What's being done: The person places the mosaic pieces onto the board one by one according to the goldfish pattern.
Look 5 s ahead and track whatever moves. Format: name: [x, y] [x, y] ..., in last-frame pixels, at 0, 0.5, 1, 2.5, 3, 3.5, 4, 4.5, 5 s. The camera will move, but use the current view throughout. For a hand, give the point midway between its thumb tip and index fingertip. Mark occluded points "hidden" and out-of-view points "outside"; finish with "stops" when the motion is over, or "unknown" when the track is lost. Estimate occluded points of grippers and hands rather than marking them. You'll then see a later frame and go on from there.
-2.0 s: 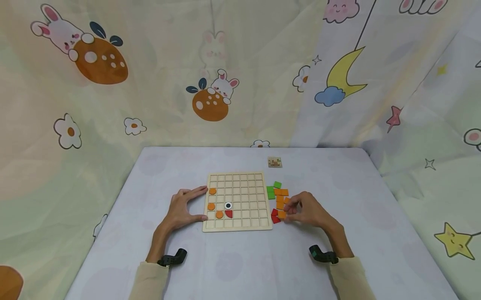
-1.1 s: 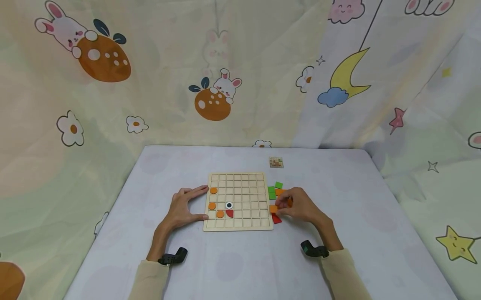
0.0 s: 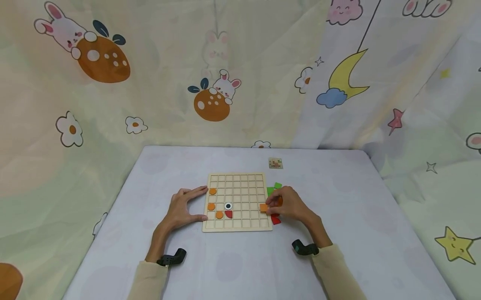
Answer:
orange square tile: [264, 208] [260, 206] [257, 206] [248, 203] [246, 202] [242, 201] [238, 200] [236, 199] [233, 199]
right hand: [268, 210] [265, 210] [261, 209] [252, 206] [250, 205] [245, 204] [242, 203] [239, 202] [236, 201]

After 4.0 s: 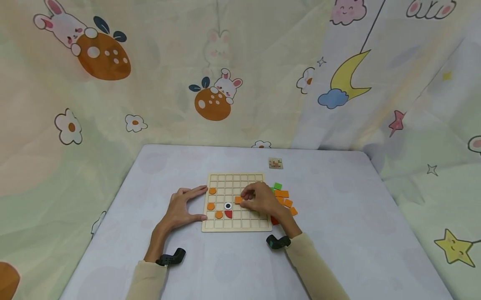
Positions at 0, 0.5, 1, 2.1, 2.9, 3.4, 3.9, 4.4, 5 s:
orange square tile: [238, 200] [236, 199] [233, 199] [231, 198] stops
right hand: [243, 203] [239, 202] [236, 201] [235, 200] [234, 199] [232, 199] [234, 198] [244, 196] [267, 205]

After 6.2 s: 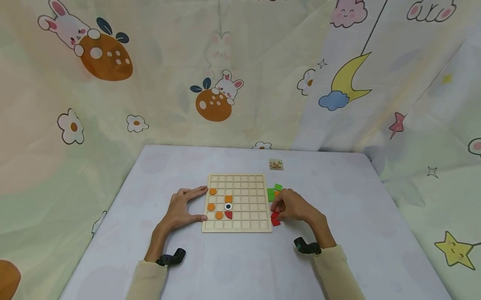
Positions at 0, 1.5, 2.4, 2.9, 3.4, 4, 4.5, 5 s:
red quarter-circle tile: [275, 214] [272, 207] [259, 197] [252, 197] [248, 196] [243, 195] [239, 193] [236, 193]
right hand: [277, 216] [273, 210] [260, 200] [254, 199] [249, 199] [244, 197] [240, 195] [237, 195]

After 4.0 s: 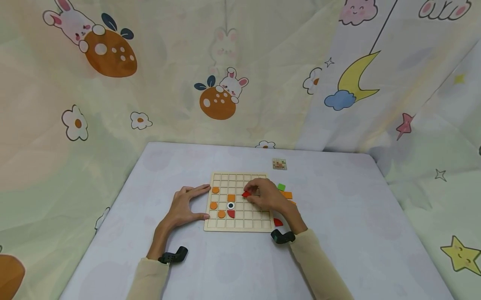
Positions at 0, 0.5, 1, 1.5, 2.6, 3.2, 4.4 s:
red quarter-circle tile: [246, 194] [242, 192] [239, 192] [236, 190] [233, 187] [232, 187] [231, 190]
right hand: [247, 197] [243, 195] [240, 194] [237, 192] [234, 185] [233, 186] [233, 189]

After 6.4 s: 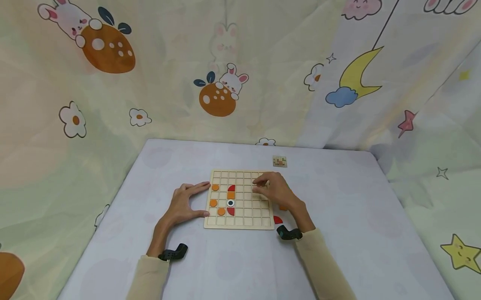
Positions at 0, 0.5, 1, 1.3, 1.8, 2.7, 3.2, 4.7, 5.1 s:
orange square tile: [296, 212] [296, 212] [296, 212] [296, 212] [296, 212] [296, 211] [293, 211] [282, 209] [277, 209]
right hand: [254, 189] [271, 195] [287, 205] [296, 210] [300, 212] [299, 213] [297, 213] [286, 213] [281, 214]

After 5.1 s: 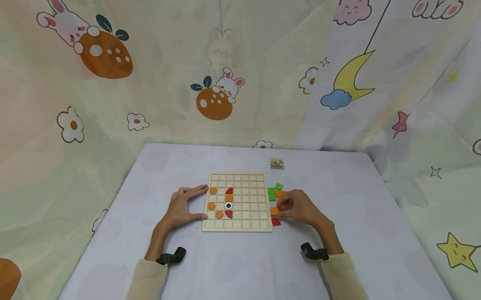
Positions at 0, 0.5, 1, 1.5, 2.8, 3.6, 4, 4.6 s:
orange square tile: [274, 211] [268, 212] [262, 212] [254, 214] [240, 214] stops
right hand: [278, 215] [272, 216] [265, 215] [258, 217] [243, 216] stops

